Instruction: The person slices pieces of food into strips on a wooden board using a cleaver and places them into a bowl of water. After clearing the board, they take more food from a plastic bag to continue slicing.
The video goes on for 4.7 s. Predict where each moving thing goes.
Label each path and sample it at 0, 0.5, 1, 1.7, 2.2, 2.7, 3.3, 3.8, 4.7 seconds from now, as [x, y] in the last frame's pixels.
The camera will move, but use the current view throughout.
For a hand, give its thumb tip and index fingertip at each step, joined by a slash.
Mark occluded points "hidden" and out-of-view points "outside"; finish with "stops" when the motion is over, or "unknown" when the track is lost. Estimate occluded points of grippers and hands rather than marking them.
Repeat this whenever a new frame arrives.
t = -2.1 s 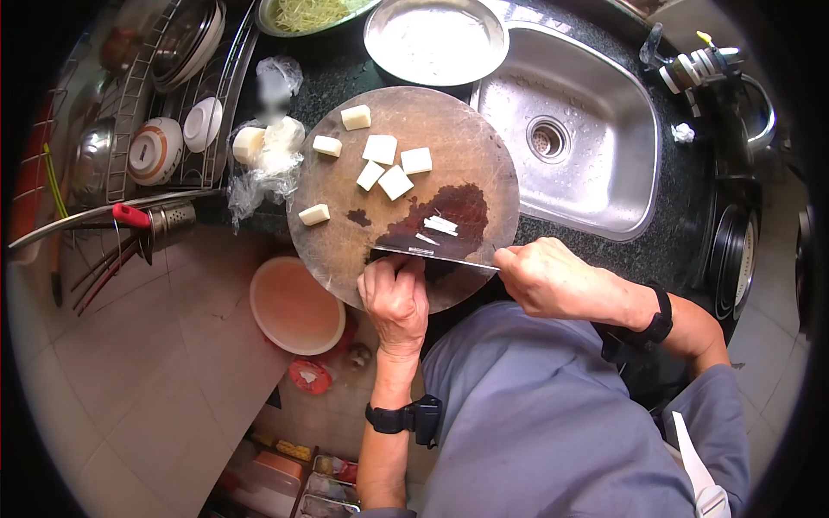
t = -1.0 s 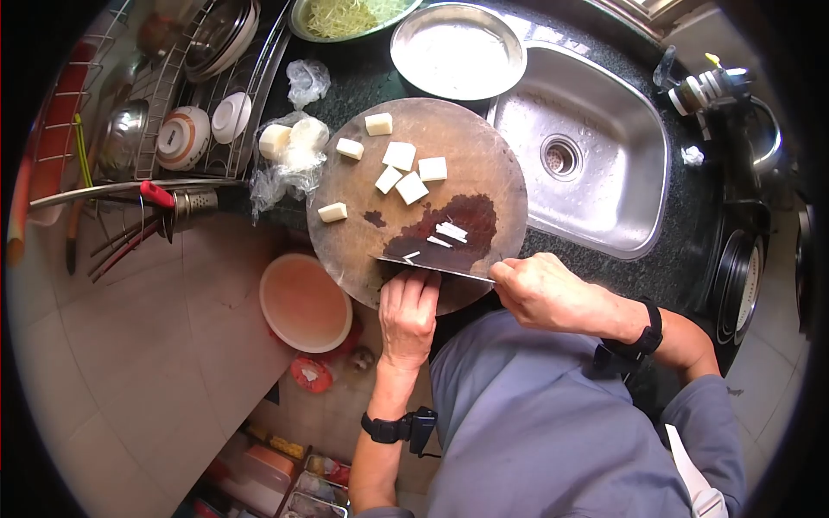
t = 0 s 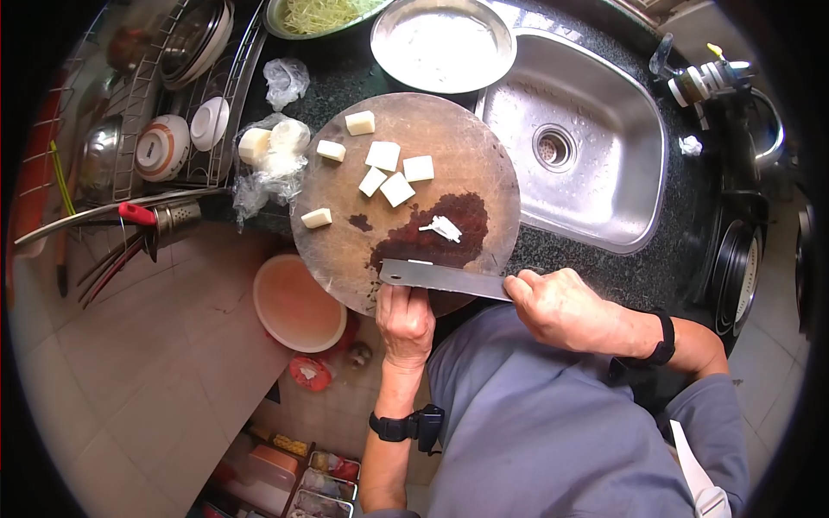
steel cleaver: [443, 278] [413, 265] [419, 276] [420, 273] [425, 226] [494, 221] [476, 260] [483, 243] [552, 139]
bunch of thin white strips: [443, 228] [443, 228] [443, 228] [443, 228] [443, 228] [443, 228] [421, 244] [413, 216] [408, 42]
left hand: [418, 292]/[421, 277] [416, 291]/[421, 275] [416, 293]/[421, 281] [416, 290]/[422, 272] [371, 266]/[381, 245] [385, 291]/[385, 271] [407, 252]/[397, 235] [425, 214]/[398, 199] [422, 41]/[419, 28]
right hand: [532, 308]/[529, 299] [491, 299]/[487, 283] [500, 310]/[496, 297] [498, 301]/[496, 291] [486, 281]/[493, 286] [550, 273]/[558, 284] [525, 299]/[533, 311] [531, 297]/[541, 309] [572, 203]/[568, 207]

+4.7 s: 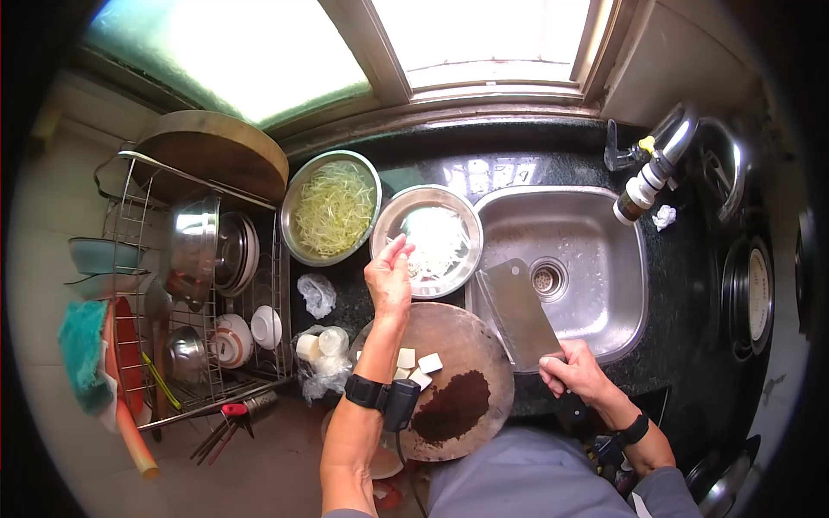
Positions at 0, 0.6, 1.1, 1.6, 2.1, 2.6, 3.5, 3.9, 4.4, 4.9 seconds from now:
steel cleaver: [521, 315] [499, 349] [497, 384] [473, 413] [460, 410] [433, 434] [406, 426] [430, 421] [429, 433] [420, 422]
white food chunk: [366, 359] [366, 359] [378, 365] [437, 424] [424, 429] [427, 421] stops
left hand: [408, 254]/[403, 237] [360, 346]/[356, 336] [380, 372]/[373, 363] [434, 423]/[428, 420] [430, 433]/[420, 429] [434, 430]/[429, 425] stops
right hand: [543, 362]/[541, 365] [532, 390]/[525, 391] [537, 418]/[530, 415] [530, 429]/[518, 421] [511, 431]/[506, 424] [495, 448]/[487, 438] [465, 437]/[463, 430] [493, 435]/[487, 427] [497, 444]/[489, 435] [479, 437]/[474, 431]

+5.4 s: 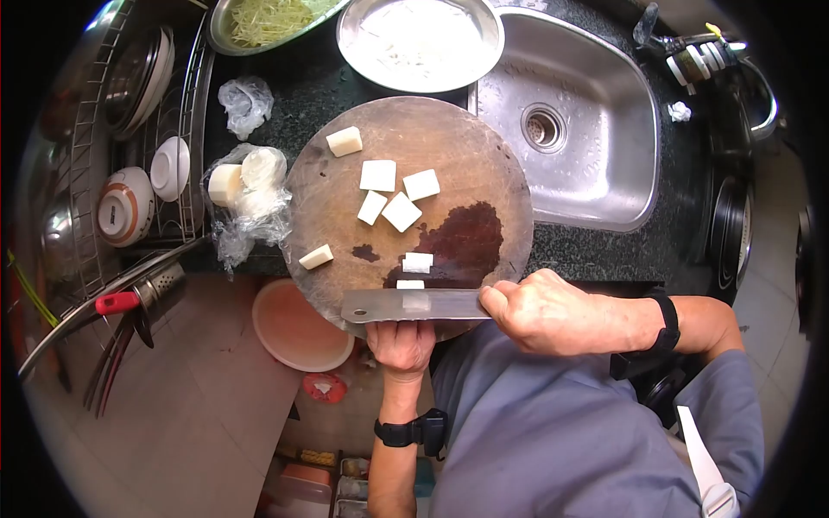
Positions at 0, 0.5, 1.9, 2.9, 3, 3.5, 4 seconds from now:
steel cleaver: [413, 304] [385, 286] [414, 307] [414, 308] [415, 306] [389, 296] [425, 306]
right hand: [513, 316]/[509, 307] [472, 308]/[473, 296] [515, 323]/[510, 313] [510, 321]/[508, 313] [512, 320]/[508, 311] [473, 309]/[473, 301] [519, 317]/[518, 310]

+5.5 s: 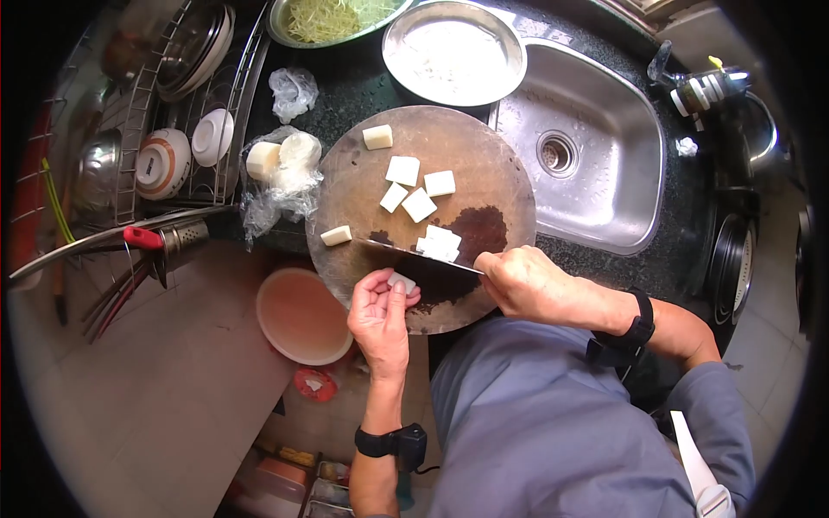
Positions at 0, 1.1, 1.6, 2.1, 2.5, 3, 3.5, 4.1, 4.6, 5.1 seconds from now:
steel cleaver: [418, 255] [510, 218] [524, 224] [524, 237] [485, 281] [479, 298] [465, 297] [466, 299] [473, 299] [473, 302]
white food chunk: [402, 282] [401, 287] [395, 274] [389, 261] stops
bunch of white slices and strips: [438, 249] [438, 249] [438, 249] [442, 249] [446, 262] [451, 278] [454, 277] [457, 280] [466, 282] [467, 284]
left hand: [398, 283]/[390, 269] [409, 291]/[398, 274] [434, 271]/[432, 245] [439, 272]/[445, 261] [448, 306]/[454, 292] [446, 308]/[452, 298] stops
right hand: [489, 282]/[499, 280] [559, 278]/[558, 274] [568, 289]/[569, 283] [568, 297]/[568, 289] [556, 313]/[556, 303] [553, 321]/[549, 305] [545, 324]/[542, 307] [546, 329]/[543, 313] stops

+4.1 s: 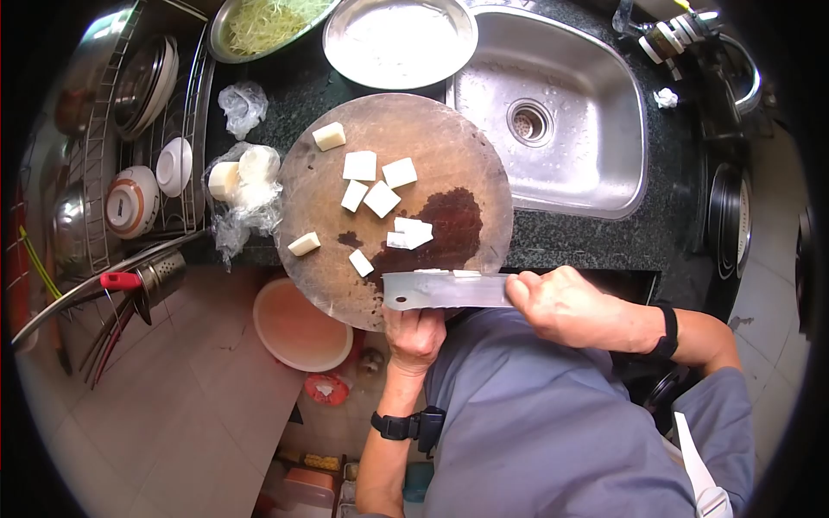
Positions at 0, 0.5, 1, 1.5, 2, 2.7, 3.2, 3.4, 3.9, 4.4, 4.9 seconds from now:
steel cleaver: [446, 290] [454, 289] [455, 292] [456, 290] [452, 284] [458, 289] [442, 292] [449, 293] [469, 315] [456, 320] [462, 283]
bunch of white slices and strips: [431, 272] [440, 274] [441, 275] [440, 278] [440, 274] [433, 282] [424, 280] [446, 295] stops
left hand: [430, 301]/[434, 291] [431, 303]/[433, 295] [430, 302]/[431, 293] [430, 303]/[433, 300] [427, 303]/[429, 292] [430, 302]/[431, 292] [427, 302]/[426, 289] [378, 322]/[372, 312] [461, 290]/[459, 258] [384, 248]/[380, 232] [342, 312]/[336, 303]
right hand: [537, 310]/[530, 295] [539, 306]/[535, 297] [540, 306]/[536, 296] [545, 312]/[537, 297] [541, 301]/[537, 291] [544, 303]/[543, 296] [531, 303]/[521, 284] [535, 300]/[523, 275] [532, 313]/[522, 287] [538, 318]/[531, 295] [548, 292]/[545, 281]

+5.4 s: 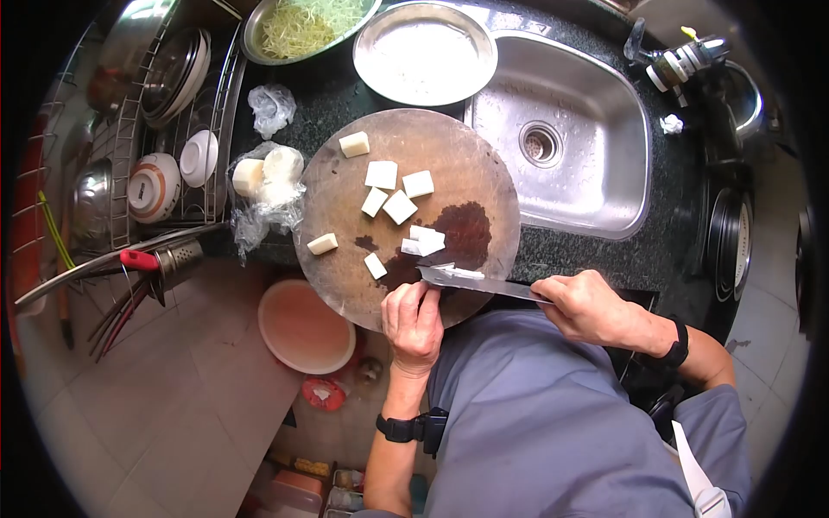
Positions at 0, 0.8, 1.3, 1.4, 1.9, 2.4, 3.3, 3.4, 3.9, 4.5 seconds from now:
steel cleaver: [477, 282] [473, 290] [461, 288] [466, 286] [462, 292] [469, 292] [453, 287] [459, 275] [467, 249] [493, 269]
bunch of white slices and strips: [447, 271] [444, 274] [445, 271] [449, 271] [445, 275] [446, 276] [440, 277] [435, 271] [420, 285] [436, 273]
left hand: [428, 296]/[433, 284] [439, 313]/[439, 293] [440, 314]/[441, 296] [439, 315]/[439, 298] [441, 314]/[440, 303] [438, 312]/[440, 300] [433, 313]/[436, 299] [424, 310]/[425, 296] [392, 283]/[406, 261] [417, 302]/[411, 286]
right hand: [548, 306]/[546, 298] [550, 296]/[542, 280] [541, 292]/[538, 280] [544, 290]/[542, 279] [544, 298]/[539, 283] [549, 297]/[544, 283] [532, 297]/[531, 291] [530, 292]/[536, 289] [519, 292]/[540, 308] [541, 305]/[557, 318]

